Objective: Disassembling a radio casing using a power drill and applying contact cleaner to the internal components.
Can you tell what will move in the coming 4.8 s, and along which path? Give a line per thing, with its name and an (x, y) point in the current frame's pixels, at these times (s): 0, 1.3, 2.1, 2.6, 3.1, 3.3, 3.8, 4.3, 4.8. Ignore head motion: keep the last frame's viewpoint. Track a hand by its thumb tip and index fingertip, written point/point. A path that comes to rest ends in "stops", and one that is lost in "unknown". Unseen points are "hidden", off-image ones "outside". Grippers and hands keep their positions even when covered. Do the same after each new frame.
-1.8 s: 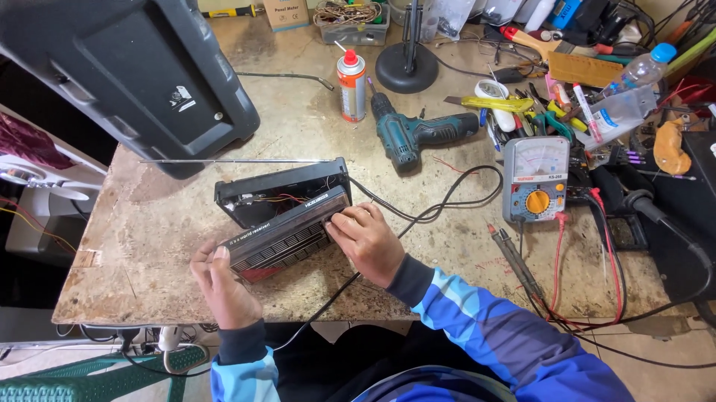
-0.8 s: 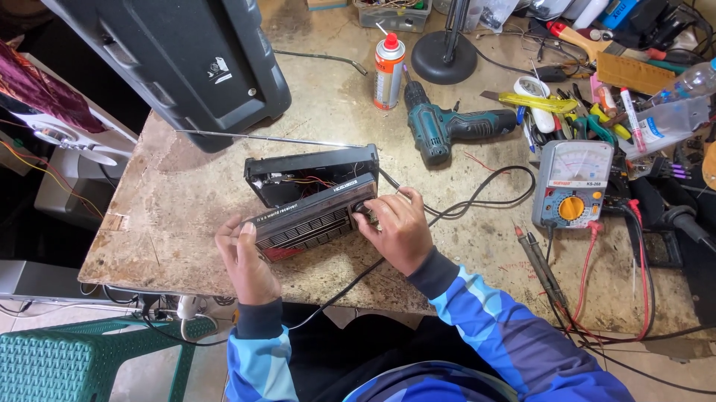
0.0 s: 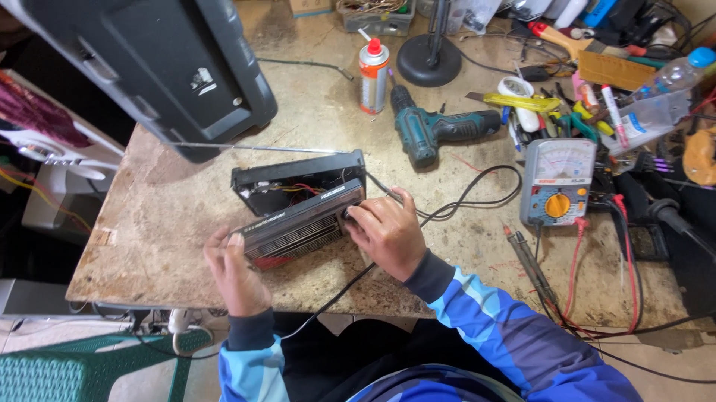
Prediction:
right hand: (348, 221)/(351, 209) (544, 77)/(542, 63) (346, 220)/(358, 206) (346, 217)/(357, 207) (351, 217)/(348, 209) (350, 217)/(352, 207) stops

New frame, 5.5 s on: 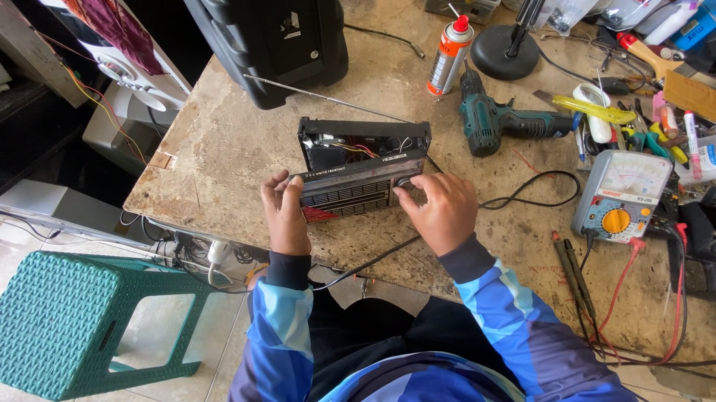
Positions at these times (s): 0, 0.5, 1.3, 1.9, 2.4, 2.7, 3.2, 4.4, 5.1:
radio front panel with tuning knob, speaker and circuit board: (356, 189) (371, 229) (370, 227) (364, 226) (363, 223) (363, 225) (365, 224) (365, 224) (364, 197)
left hand: (296, 180)/(284, 174) (316, 262)/(302, 244) (318, 264)/(302, 242) (314, 257)/(299, 238) (311, 255)/(298, 239) (310, 256)/(298, 238) (310, 255)/(298, 240) (310, 256)/(298, 240) (303, 214)/(295, 209)
right hand: (403, 193)/(415, 185) (425, 244)/(442, 211) (406, 247)/(424, 201) (392, 248)/(396, 207) (391, 247)/(394, 192) (391, 249)/(394, 204) (391, 249)/(396, 186) (393, 248)/(394, 193) (434, 219)/(437, 213)

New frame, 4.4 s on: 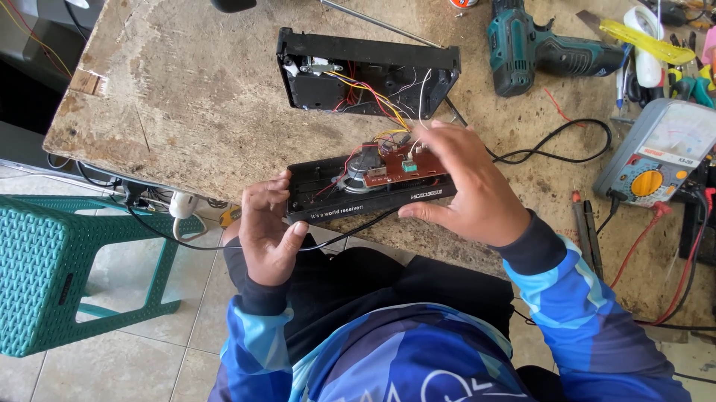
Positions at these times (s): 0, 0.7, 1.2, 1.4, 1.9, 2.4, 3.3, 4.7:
radio front panel with tuning knob, speaker and circuit board: (370, 185) (367, 148) (362, 146) (362, 146) (376, 177) (367, 162) stops
left hand: (300, 224)/(284, 202) (289, 168)/(277, 160) (287, 150)/(278, 149) (289, 152)/(279, 148) (303, 209)/(285, 189) (305, 209)/(295, 188) (315, 205)/(287, 177) (315, 205)/(288, 180)
right hand: (403, 216)/(410, 147) (450, 177)/(455, 170) (407, 164)/(420, 162) (409, 165)/(423, 159) (442, 200)/(463, 154) (432, 196)/(449, 160) stops

